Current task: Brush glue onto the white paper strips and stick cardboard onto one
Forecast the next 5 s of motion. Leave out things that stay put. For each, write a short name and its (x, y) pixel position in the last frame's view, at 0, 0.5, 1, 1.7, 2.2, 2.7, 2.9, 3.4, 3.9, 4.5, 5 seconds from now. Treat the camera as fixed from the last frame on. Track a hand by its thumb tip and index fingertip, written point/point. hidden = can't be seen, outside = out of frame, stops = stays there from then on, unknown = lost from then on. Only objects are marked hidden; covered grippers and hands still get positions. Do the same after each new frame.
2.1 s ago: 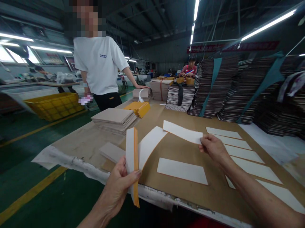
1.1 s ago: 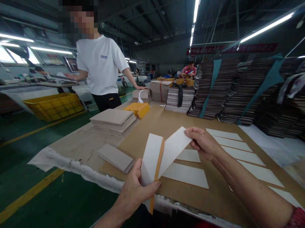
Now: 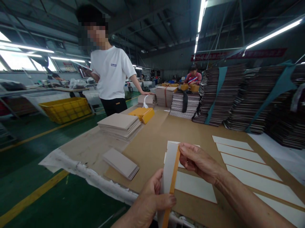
stack of white strips with orange edges: (171, 177) (175, 182) (174, 185) (175, 185) (157, 178) (160, 175) (161, 174) (163, 178) (165, 179) (171, 182) (151, 162)
white paper strip: hidden hidden hidden hidden (190, 128) (183, 137) stops
left hand: (178, 201)/(177, 174) (182, 212)/(183, 181) (173, 202)/(181, 179) (173, 202)/(184, 181) (163, 197)/(164, 188) unknown
right hand: (178, 147)/(177, 154) (180, 155)/(174, 148) (180, 153)/(178, 150) (184, 156)/(181, 153) (206, 129)/(204, 126) (193, 134)/(193, 137) (183, 136)/(180, 139) (173, 146)/(171, 148) (176, 150)/(173, 149) (184, 154)/(177, 151) (207, 134)/(202, 129)

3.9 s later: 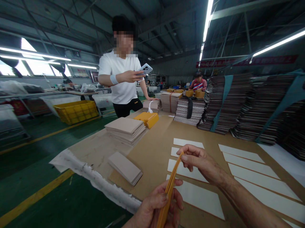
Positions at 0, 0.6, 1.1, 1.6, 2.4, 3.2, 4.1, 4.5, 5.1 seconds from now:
stack of white strips with orange edges: (170, 187) (175, 191) (156, 170) (155, 144) (157, 140) (154, 137) stops
white paper strip with dark marking: hidden hidden (195, 145) (187, 135) (187, 132) stops
left hand: (167, 197)/(180, 184) (174, 203)/(183, 187) (160, 179)/(161, 160) (157, 146)/(157, 139) (162, 148)/(161, 139) outside outside outside outside
right hand: (181, 157)/(178, 156) (189, 162)/(182, 158) (213, 142)/(208, 136) (197, 134)/(198, 135) (200, 141)/(199, 143) outside outside unknown

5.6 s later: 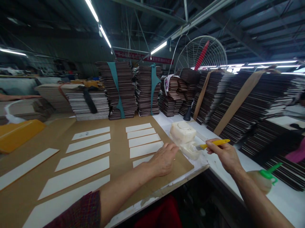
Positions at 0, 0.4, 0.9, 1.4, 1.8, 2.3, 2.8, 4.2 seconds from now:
yellow-handled glue brush: (213, 144) (214, 146) (211, 147) (208, 140) (213, 138) (218, 138) (213, 146) (215, 142)
left hand: (171, 159)/(179, 152) (154, 173)/(164, 166) (176, 145)/(181, 142) (183, 136)/(185, 138) stops
right hand: (207, 142)/(208, 142) (211, 143)/(210, 145) (205, 146)/(204, 146) (204, 139)/(204, 141) (211, 136)/(211, 137) (215, 136)/(215, 136) (208, 146)/(207, 146) (213, 139)/(212, 139)

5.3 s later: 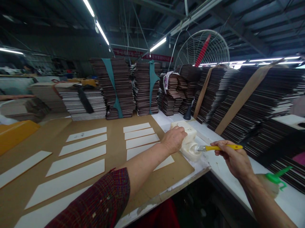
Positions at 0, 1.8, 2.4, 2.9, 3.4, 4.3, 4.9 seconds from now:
yellow-handled glue brush: (217, 148) (195, 146) (158, 163) (151, 163) (158, 161) (183, 155) (179, 158)
left hand: (181, 138)/(185, 139) (134, 178)/(135, 180) (130, 193)/(133, 196) stops
right hand: (220, 143)/(218, 145) (199, 148)/(198, 146) (161, 155)/(162, 157) (154, 156)/(155, 157) (159, 154)/(162, 155) (182, 150)/(185, 150) (178, 153)/(181, 153)

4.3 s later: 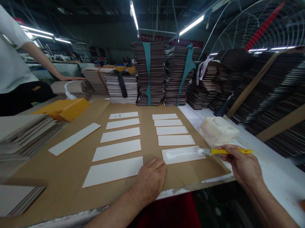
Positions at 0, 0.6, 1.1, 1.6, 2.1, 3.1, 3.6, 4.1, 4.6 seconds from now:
yellow-handled glue brush: (222, 151) (217, 153) (197, 153) (194, 152) (202, 151) (220, 149) (209, 143) (180, 134) (178, 137)
left hand: (165, 170)/(167, 174) (165, 171)/(166, 174) (165, 171)/(167, 174) (165, 171)/(166, 174) (165, 171)/(166, 174) (164, 170)/(166, 173) (157, 165)/(162, 164) (155, 155)/(162, 153) (153, 157)/(163, 153)
right hand: (223, 146)/(224, 147) (219, 148)/(218, 149) (198, 147)/(198, 150) (196, 146)/(196, 148) (204, 145)/(205, 146) (222, 144)/(222, 145) (214, 140)/(214, 139) (181, 130)/(183, 130) (179, 132)/(180, 134)

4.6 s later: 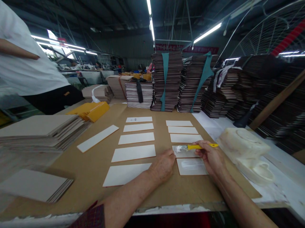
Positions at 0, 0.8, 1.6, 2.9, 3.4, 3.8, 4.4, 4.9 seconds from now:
yellow-handled glue brush: (196, 147) (223, 148) (207, 150) (191, 132) (189, 134) (203, 135) (215, 134) (197, 134)
left hand: (168, 164)/(177, 161) (168, 164)/(177, 161) (168, 164)/(177, 162) (166, 149)/(173, 147) stops
right hand: (198, 142)/(197, 143) (225, 143)/(225, 143) (208, 144)/(208, 145) (194, 128)/(194, 128) (190, 129)/(190, 130) (203, 129)/(205, 130) (213, 130)/(214, 130) (198, 130)/(199, 131)

